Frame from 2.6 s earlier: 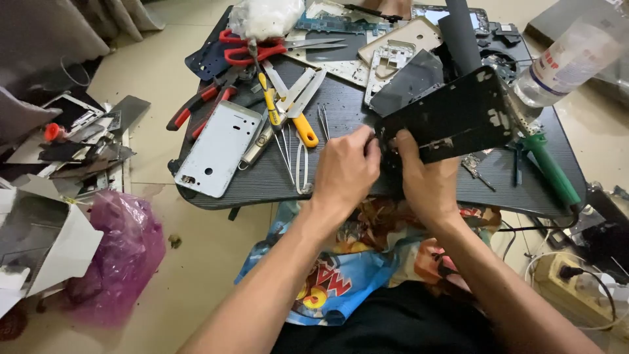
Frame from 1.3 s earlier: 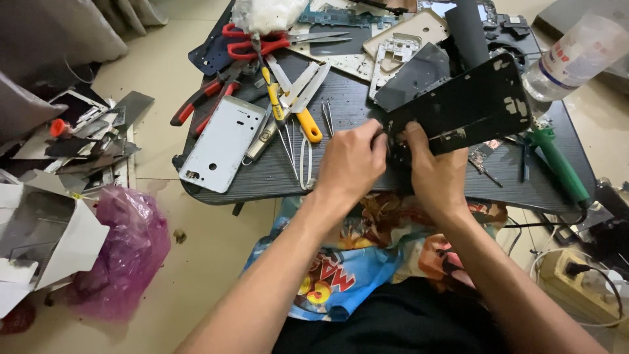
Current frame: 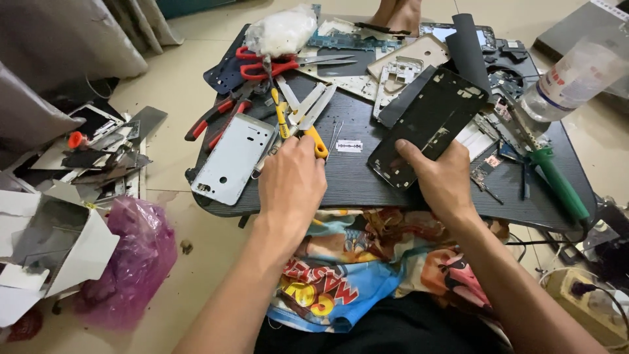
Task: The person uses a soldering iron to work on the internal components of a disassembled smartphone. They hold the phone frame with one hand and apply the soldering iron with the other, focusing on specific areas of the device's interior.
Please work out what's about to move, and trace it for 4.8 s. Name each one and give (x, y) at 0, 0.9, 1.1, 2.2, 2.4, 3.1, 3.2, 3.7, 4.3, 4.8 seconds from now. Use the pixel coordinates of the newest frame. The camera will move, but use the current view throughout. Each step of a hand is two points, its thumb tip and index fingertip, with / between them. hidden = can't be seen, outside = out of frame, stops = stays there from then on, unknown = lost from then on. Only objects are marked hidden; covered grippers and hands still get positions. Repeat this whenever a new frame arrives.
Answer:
silver metal tweezers: hidden hidden hidden (337, 165) (368, 164) hidden hidden hidden hidden hidden
left hand: (316, 163)/(311, 151) (309, 175)/(302, 168) (312, 171)/(303, 163) (324, 177)/(323, 169) (348, 165)/(353, 167) (371, 163)/(358, 178) (370, 164)/(354, 177) (377, 170)/(360, 181) (371, 171)/(361, 189) (373, 165)/(360, 180)

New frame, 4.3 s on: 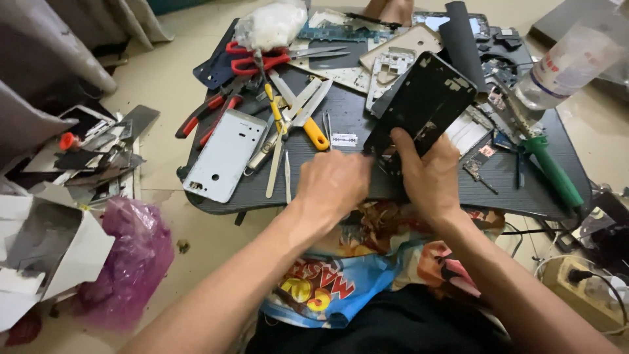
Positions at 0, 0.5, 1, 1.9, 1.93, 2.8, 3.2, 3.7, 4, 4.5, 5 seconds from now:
black smartphone frame: (420, 113) (421, 113) (418, 118) (391, 131) (391, 132) (401, 127) (394, 132) (410, 117) (423, 118) stops
silver metal tweezers: hidden hidden hidden hidden hidden hidden (358, 183) (358, 183) (356, 174) (359, 175) (363, 171)
left hand: (364, 164)/(354, 183) (365, 158)/(354, 174) (361, 155)/(353, 171) (350, 158)/(341, 168) (353, 160)/(344, 171) (366, 156)/(362, 148) (356, 155)/(357, 146) (348, 157)/(352, 142) (345, 179)/(347, 163) (351, 183)/(345, 175) (356, 178)/(348, 169)
right hand: (394, 135)/(404, 144) (396, 130)/(404, 141) (399, 126)/(409, 127) (379, 133)/(400, 129) (380, 133)/(400, 129) (412, 123)/(403, 119) (416, 123)/(406, 110) (401, 137)/(424, 118) (402, 139)/(425, 117) (396, 140)/(420, 116) (404, 139)/(425, 115)

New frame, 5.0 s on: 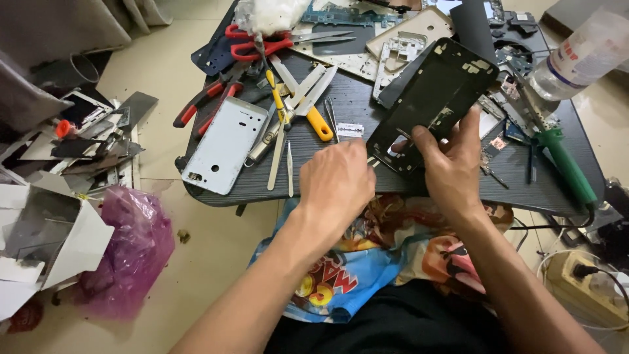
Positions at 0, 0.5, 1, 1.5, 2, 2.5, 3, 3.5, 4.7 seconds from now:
black smartphone frame: (431, 105) (427, 100) (412, 107) (399, 114) (398, 131) (395, 128) (395, 128) (412, 72) (411, 74)
green-handled soldering iron: (557, 150) (557, 150) (557, 150) (557, 150) (563, 145) (431, 115) (312, 95) (297, 142) (332, 189)
silver metal tweezers: (371, 162) (359, 151) (352, 130) (344, 106) stops
left hand: (364, 169)/(354, 160) (361, 164)/(350, 169) (346, 144)/(344, 143) (370, 128)/(369, 120) (375, 133)/(368, 124) (406, 152)/(432, 125) (341, 106)/(329, 78) (286, 107)/(309, 125) (352, 177)/(346, 186)
right hand: (415, 128)/(439, 102) (428, 110)/(439, 95) (404, 114)/(416, 104) (408, 112)/(410, 107) (571, 166)/(600, 152) (433, 148)/(430, 138) (403, 150)/(440, 131) (406, 108)/(408, 114) (405, 109)/(414, 118)

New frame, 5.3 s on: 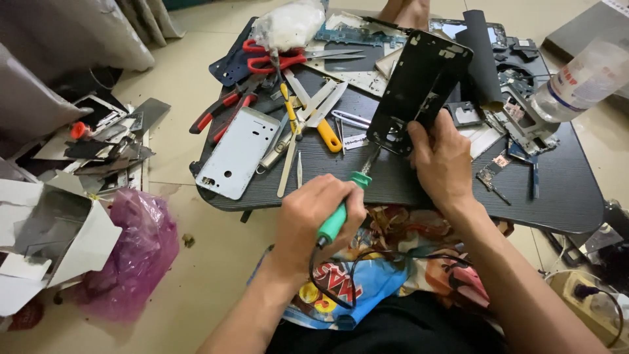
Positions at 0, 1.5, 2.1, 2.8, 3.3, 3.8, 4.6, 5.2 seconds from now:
left hand: (362, 189)/(356, 197) (363, 192)/(356, 198) (362, 195)/(359, 198) (370, 192)/(361, 200) (354, 179)/(355, 195) (357, 178)/(352, 193) (353, 183)/(349, 195) (359, 186)/(355, 201)

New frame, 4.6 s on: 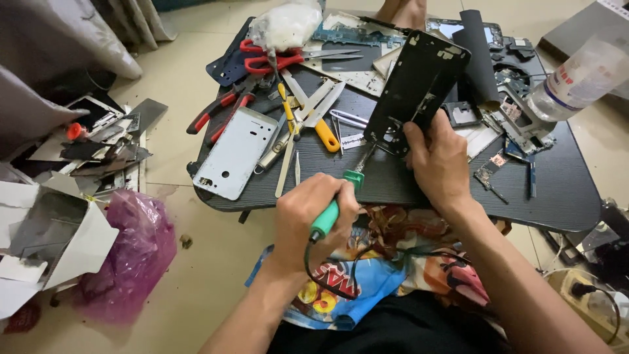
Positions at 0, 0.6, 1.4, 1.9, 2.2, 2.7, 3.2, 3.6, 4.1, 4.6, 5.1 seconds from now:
green-handled soldering iron: (340, 197) (346, 199) (332, 197) (335, 186) (342, 199) (330, 195) (344, 202) (348, 207) (343, 204) stops
left hand: (351, 183)/(347, 195) (357, 186)/(353, 201) (337, 185)/(339, 197) (361, 166)/(356, 180) (363, 181)/(360, 201) (339, 172)/(343, 194) (364, 184)/(362, 200) (371, 196)/(364, 210) (363, 190)/(359, 208) (358, 186)/(355, 205) (357, 185)/(359, 200)

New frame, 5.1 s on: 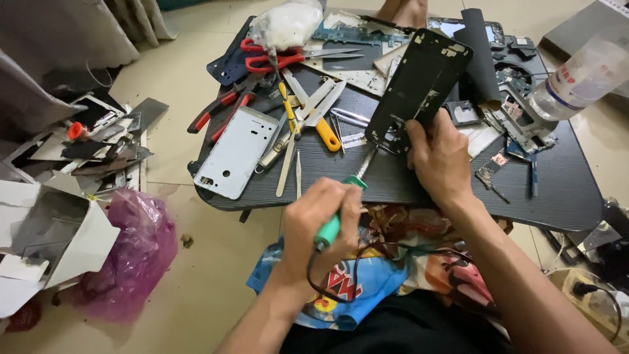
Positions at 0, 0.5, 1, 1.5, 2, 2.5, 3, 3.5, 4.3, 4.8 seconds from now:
black smartphone frame: (419, 90) (419, 91) (418, 91) (418, 90) (418, 91) (416, 90) (415, 91) (415, 92) (426, 104) (434, 133)
green-handled soldering iron: (343, 203) (340, 207) (347, 208) (342, 203) (339, 202) (335, 201) (330, 200) (325, 203) (330, 199) (352, 201)
left hand: (359, 184)/(360, 200) (360, 190)/(356, 204) (370, 194)/(364, 211) (361, 185)/(361, 200) (353, 181)/(355, 201) (344, 178)/(349, 203) (333, 175)/(348, 194) (328, 180)/(344, 195) (352, 190)/(347, 196) (369, 202)/(369, 190)
right hand: (411, 122)/(414, 128) (412, 124)/(415, 128) (410, 124)/(414, 129) (409, 122)/(415, 129) (409, 123)/(415, 128) (414, 112)/(417, 124) (421, 94)/(426, 93) (420, 94)/(427, 97) (418, 120)/(433, 116) (419, 143)/(435, 106)

